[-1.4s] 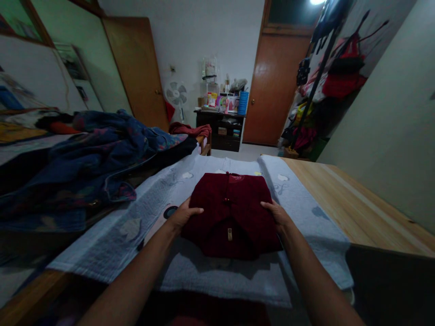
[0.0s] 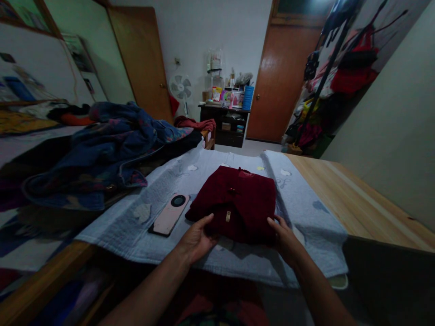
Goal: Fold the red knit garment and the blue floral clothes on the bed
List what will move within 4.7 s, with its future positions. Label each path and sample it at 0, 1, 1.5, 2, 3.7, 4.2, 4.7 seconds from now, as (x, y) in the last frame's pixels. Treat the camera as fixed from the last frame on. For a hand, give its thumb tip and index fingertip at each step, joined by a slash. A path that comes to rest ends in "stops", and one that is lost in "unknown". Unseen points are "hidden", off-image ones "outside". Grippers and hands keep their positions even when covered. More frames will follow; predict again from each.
left hand: (215, 215)/(214, 209) (224, 216)/(226, 212) (223, 219)/(222, 216) (226, 218)/(227, 216) (225, 170)/(228, 168) (218, 161)/(219, 152) (212, 202)/(206, 195)
right hand: (267, 217)/(269, 213) (269, 190)/(268, 185) (245, 169)/(247, 175) (240, 174)/(242, 176) (260, 222)/(253, 227) (269, 191)/(268, 191) unknown

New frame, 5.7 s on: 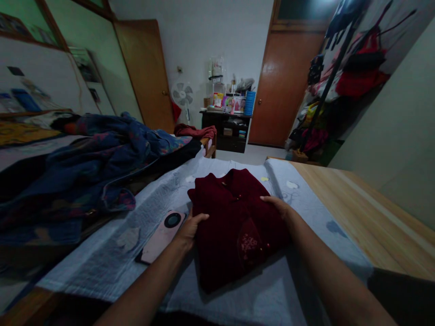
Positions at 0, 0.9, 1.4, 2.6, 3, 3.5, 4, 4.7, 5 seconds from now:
left hand: (209, 218)/(205, 203) (206, 190)/(210, 192) (214, 191)/(217, 187) (238, 216)/(237, 204) (236, 204)/(230, 195) (233, 199)/(227, 189) stops

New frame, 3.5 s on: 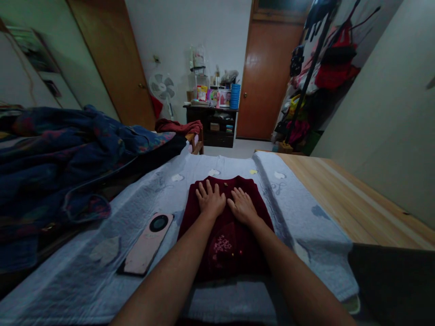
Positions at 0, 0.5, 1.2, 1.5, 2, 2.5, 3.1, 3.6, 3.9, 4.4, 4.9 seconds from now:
left hand: (223, 195)/(216, 185) (225, 196)/(215, 184) (224, 196)/(218, 186) (222, 196)/(217, 185) (222, 196)/(218, 185) (222, 195)/(219, 185) (222, 189)/(221, 183) (219, 182)/(213, 179) (214, 179)/(209, 179) (211, 175)/(211, 175) (222, 201)/(220, 191)
right hand: (228, 200)/(231, 191) (231, 187)/(234, 185) (231, 180)/(229, 175) (225, 190)/(220, 186) (225, 185)/(229, 178) (225, 196)/(229, 186) stops

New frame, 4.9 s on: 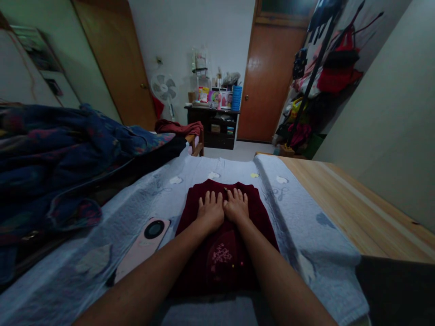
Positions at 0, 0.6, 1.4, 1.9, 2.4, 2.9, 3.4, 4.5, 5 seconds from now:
left hand: (222, 206)/(220, 195) (221, 204)/(214, 192) (224, 204)/(214, 192) (223, 205)/(214, 192) (224, 204)/(214, 192) (223, 205)/(214, 192) (222, 222)/(224, 211) (226, 227)/(219, 211) (229, 227)/(219, 212)
right hand: (225, 201)/(228, 190) (227, 200)/(228, 191) (222, 217)/(227, 202) (224, 227)/(227, 212) (232, 230)/(235, 222) (226, 226)/(226, 212) (228, 225)/(226, 212) (243, 229)/(243, 216) (245, 226)/(243, 214)

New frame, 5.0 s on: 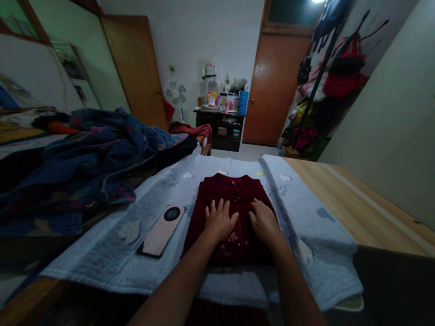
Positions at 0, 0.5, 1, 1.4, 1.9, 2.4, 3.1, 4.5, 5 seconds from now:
left hand: (236, 214)/(228, 202) (233, 213)/(228, 202) (223, 215)/(217, 203) (215, 216)/(209, 203) (226, 215)/(228, 205) (232, 218)/(229, 206) (234, 218)/(229, 206) (237, 227)/(237, 221) (238, 231)/(234, 216)
right hand: (250, 213)/(249, 205) (238, 215)/(236, 206) (239, 215)/(235, 206) unknown

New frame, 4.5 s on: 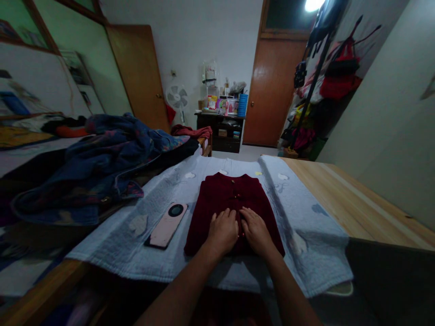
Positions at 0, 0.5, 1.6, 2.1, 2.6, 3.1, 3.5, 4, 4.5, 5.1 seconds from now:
left hand: (236, 221)/(236, 216) (237, 224)/(234, 211) (230, 222)/(222, 208) stops
right hand: (244, 220)/(239, 211) (243, 221)/(243, 210) (248, 222)/(252, 211) (250, 223)/(254, 212) (231, 213)/(233, 200) (233, 209)/(234, 199) (235, 205)/(238, 199) (235, 203)/(238, 201) (236, 203)/(238, 201) (236, 204)/(241, 200)

